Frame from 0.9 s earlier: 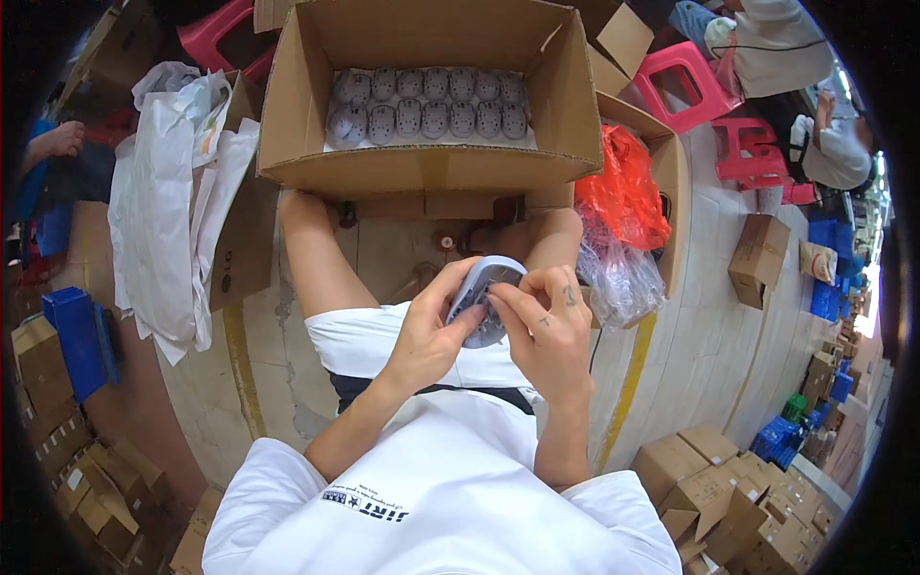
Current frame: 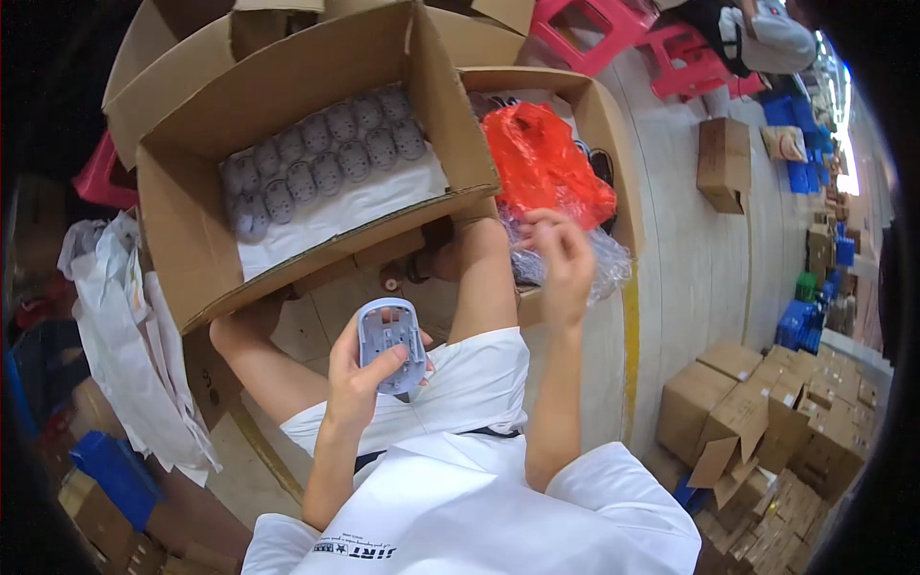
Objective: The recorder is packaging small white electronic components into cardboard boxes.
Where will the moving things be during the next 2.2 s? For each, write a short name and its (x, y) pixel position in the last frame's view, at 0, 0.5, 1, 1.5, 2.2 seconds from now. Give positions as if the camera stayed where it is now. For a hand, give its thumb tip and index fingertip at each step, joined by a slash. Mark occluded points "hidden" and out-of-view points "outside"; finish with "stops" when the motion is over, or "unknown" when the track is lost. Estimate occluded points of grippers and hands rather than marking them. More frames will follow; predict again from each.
pale lavender plastic mouse shell: (391, 345) (469, 302) (485, 307) (424, 347) (311, 179)
left hand: (408, 357)/(402, 311) (482, 305)/(475, 274) (464, 282)/(488, 275) (373, 326)/(425, 304) (316, 188)/(301, 189)
right hand: (541, 226)/(534, 235) (533, 250)/(540, 248) (554, 254)/(556, 247) (560, 257)/(559, 255) (538, 256)/(539, 260)

